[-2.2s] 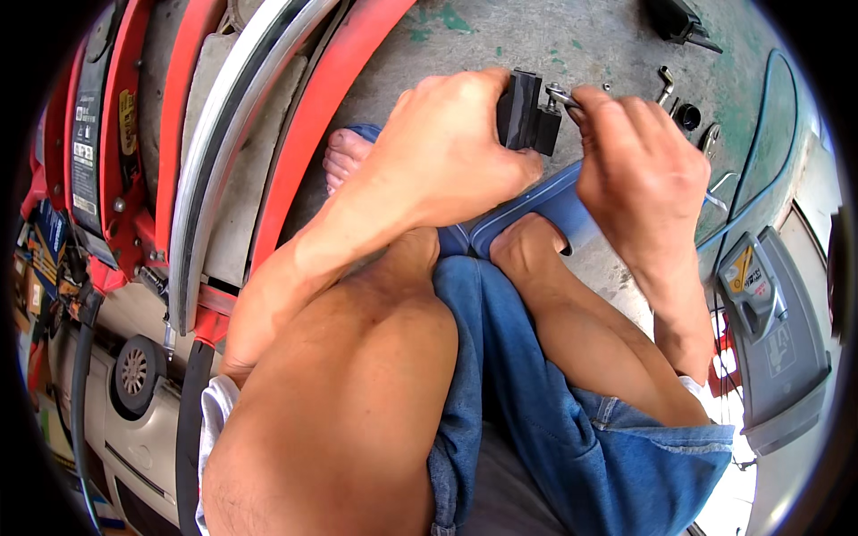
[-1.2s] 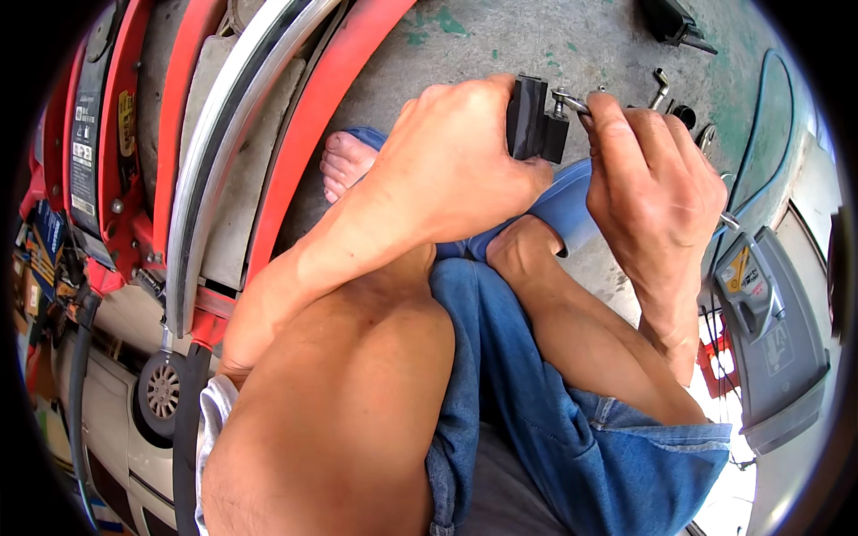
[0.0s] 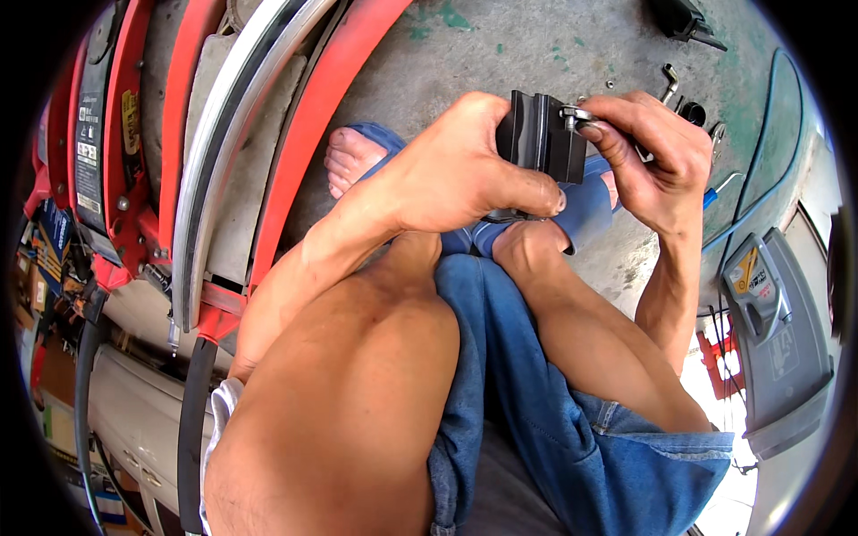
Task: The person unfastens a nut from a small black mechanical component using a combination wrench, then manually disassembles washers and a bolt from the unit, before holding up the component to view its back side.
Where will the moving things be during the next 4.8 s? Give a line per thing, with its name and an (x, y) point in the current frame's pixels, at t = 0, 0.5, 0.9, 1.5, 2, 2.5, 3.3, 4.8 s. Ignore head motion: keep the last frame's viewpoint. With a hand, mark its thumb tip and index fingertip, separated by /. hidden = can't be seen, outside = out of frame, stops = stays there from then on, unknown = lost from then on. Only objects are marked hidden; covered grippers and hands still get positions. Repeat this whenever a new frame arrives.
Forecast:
black mechanical component: (540, 135) (540, 125) (533, 113) (534, 107) (535, 109) (535, 99) (549, 136) (542, 102)
silver combination wrench: (590, 118) (603, 110) (643, 148) (639, 157) (633, 162) (635, 157) (602, 120) (642, 55)
left hand: (554, 202)/(536, 187) (537, 174)/(525, 139) (529, 154)/(508, 118) (524, 133)/(500, 111) (530, 138)/(502, 114) (528, 133)/(494, 104) (560, 199)/(554, 177) (581, 170)/(572, 97)
right hand: (582, 124)/(585, 108) (623, 135)/(618, 105) (619, 133)/(603, 102) (609, 144)/(600, 102) (596, 137)/(594, 106) (596, 131)/(595, 104) (589, 121)/(597, 109) (684, 45)/(648, 28)

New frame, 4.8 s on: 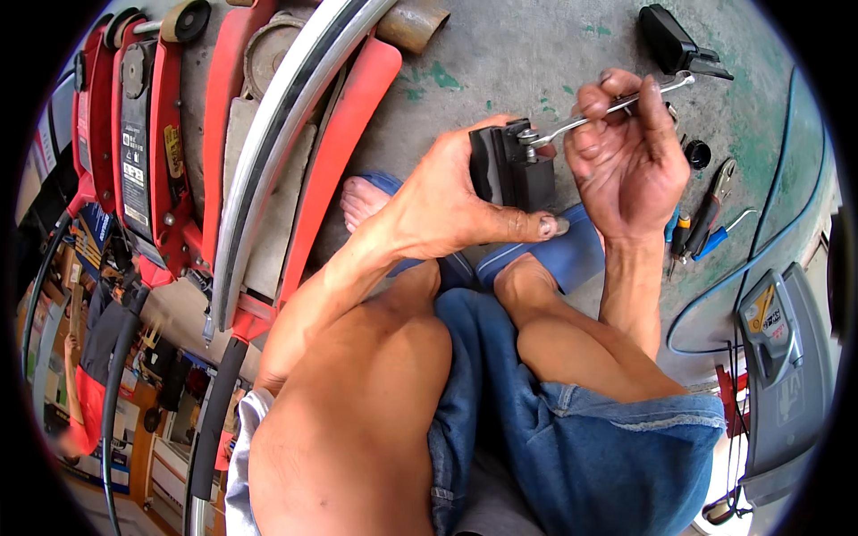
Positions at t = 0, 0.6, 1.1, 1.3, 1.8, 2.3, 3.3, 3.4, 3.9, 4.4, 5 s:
black mechanical component: (511, 166) (509, 185) (505, 195) (503, 194) (505, 184) (508, 185) (512, 190) (512, 189) (492, 160) (483, 140) (494, 155)
silver combination wrench: (610, 110) (637, 170) (612, 170) (616, 179) (609, 163) (591, 150) (602, 162) (597, 161) (580, 223) (576, 266) (605, 151)
left hand: (542, 232)/(545, 156) (525, 249)/(538, 186) (515, 260)/(525, 195) (516, 258)/(522, 188) (515, 242)/(516, 181) (515, 237)/(508, 188) (518, 248)/(520, 194) (518, 247)/(520, 193) (506, 205)/(491, 158) (505, 176)/(482, 134) (508, 193)/(488, 135)
right hand: (661, 89)/(613, 79) (692, 166)/(656, 167) (675, 166)/(633, 171) (673, 170)/(635, 176) (661, 154)/(626, 161) (632, 133)/(601, 142) (657, 151)/(616, 155) (652, 149)/(614, 153) (558, 211)/(543, 186) (540, 256)/(534, 222) (658, 143)/(617, 145)

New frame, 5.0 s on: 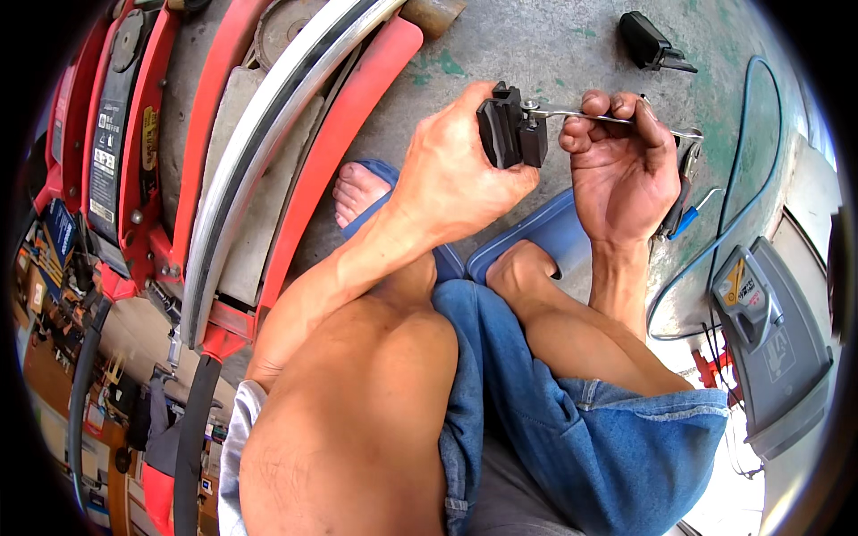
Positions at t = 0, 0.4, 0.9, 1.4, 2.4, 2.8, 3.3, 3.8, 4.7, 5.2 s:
black mechanical component: (511, 129) (508, 125) (509, 122) (511, 125) (509, 131) (499, 117) (514, 124) (511, 130) (513, 129) (496, 117)
silver combination wrench: (614, 119) (594, 149) (627, 124) (614, 116) (622, 122) (554, 246) (625, 121) (618, 122) (620, 124) (534, 222)
left hand: (524, 163)/(505, 110) (523, 168)/(499, 114) (528, 159)/(507, 123) (527, 165)/(509, 127) (523, 171)/(504, 128) (515, 151)/(486, 99) (527, 162)/(509, 123) (522, 165)/(502, 124) (525, 169)/(505, 134) (521, 154)/(494, 115)
right hand: (654, 113)/(626, 112) (609, 159)/(587, 142) (674, 128)/(634, 115) (648, 107)/(621, 107) (662, 113)/(625, 112) (508, 230)/(526, 217) (671, 118)/(644, 116) (653, 117)/(627, 114) (668, 120)/(641, 121) (504, 208)/(512, 187)

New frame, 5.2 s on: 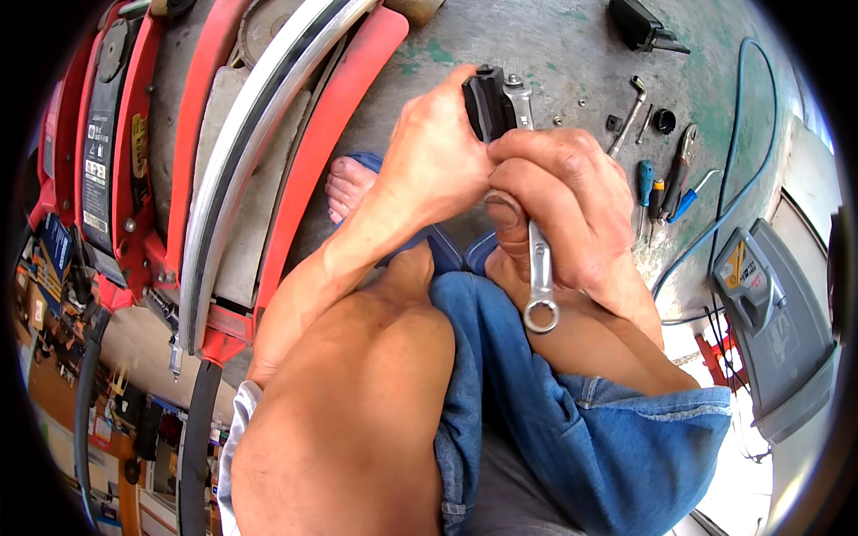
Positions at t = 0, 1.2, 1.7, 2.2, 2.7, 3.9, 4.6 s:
black mechanical component: (489, 103) (501, 115) (498, 112) (493, 111) (488, 104) (503, 116) (477, 95)
silver combination wrench: (534, 208) (603, 95) (609, 100) (609, 110) (581, 214) (593, 87) (507, 213)
left hand: (517, 140)/(488, 101) (521, 160)/(499, 123) (518, 155)/(496, 116) (506, 146)/(484, 108) (503, 138)/(469, 85) (527, 162)/(506, 114) (503, 130)/(475, 79)
right hand: (501, 195)/(509, 172) (648, 87)/(625, 90) (655, 96)/(625, 95) (651, 107)/(609, 99) (527, 198)/(542, 173) (627, 74)/(606, 78) (475, 187)/(486, 162)

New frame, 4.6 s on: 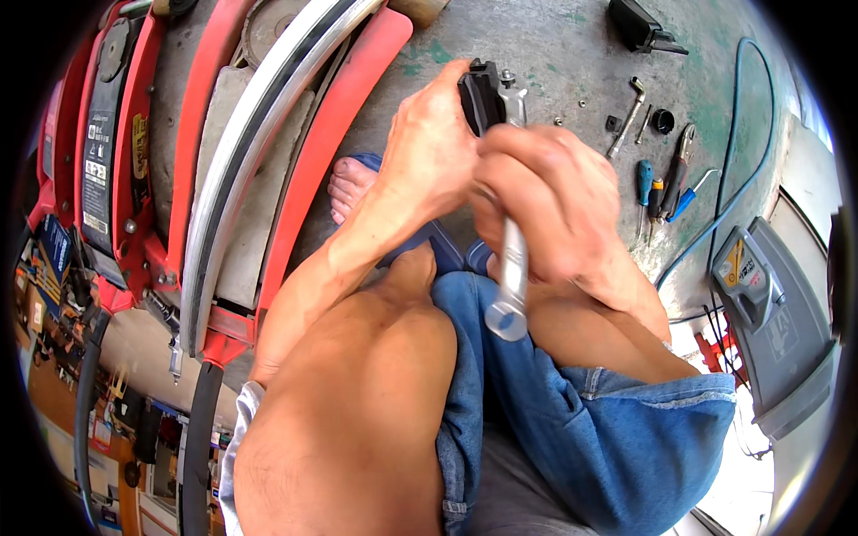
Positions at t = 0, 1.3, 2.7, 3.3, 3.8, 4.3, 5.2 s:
black mechanical component: (481, 96) (493, 99) (484, 103) (502, 109) (505, 105) (492, 103) (496, 107)
silver combination wrench: (513, 212) (494, 199) (588, 203) (604, 95) (600, 187) (629, 104) (592, 126)
left hand: (507, 131)/(479, 81) (512, 139)/(483, 90) (511, 139)/(486, 104) (523, 150)/(503, 115) (521, 142)/(492, 99) (520, 143)/(497, 113) (516, 146)/(490, 100)
right hand: (481, 186)/(493, 162) (480, 197)/(494, 173) (583, 254)/(563, 180) (653, 87)/(628, 90) (569, 240)/(571, 182) (699, 119)/(658, 106) (582, 140)/(578, 123)

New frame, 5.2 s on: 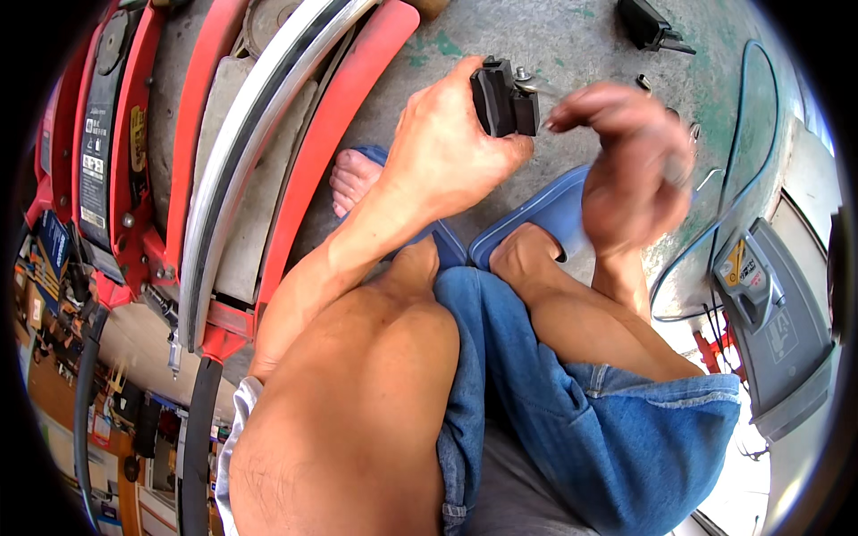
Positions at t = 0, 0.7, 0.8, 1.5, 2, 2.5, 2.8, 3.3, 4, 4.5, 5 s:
silver combination wrench: (603, 121) (619, 92) (611, 85) (638, 192) (609, 83) (627, 115) (616, 222) (611, 87) (596, 84) (623, 97) (605, 188)
left hand: (522, 139)/(496, 92) (522, 138)/(502, 101) (525, 139)/(504, 102) (521, 139)/(501, 104) (531, 148)/(509, 109) (522, 143)/(499, 103) (524, 140)/(501, 100) (534, 153)/(515, 111) (537, 159)/(520, 116) (528, 148)/(506, 113) (532, 142)/(506, 99)
right hand: (593, 134)/(589, 118) (669, 86)/(644, 85) (659, 79)/(637, 80) (634, 226)/(612, 180) (662, 77)/(640, 79) (642, 118)/(622, 104) (578, 234)/(594, 191) (669, 82)/(646, 86) (640, 73)/(623, 80) (684, 102)/(643, 94) (580, 222)/(558, 149)

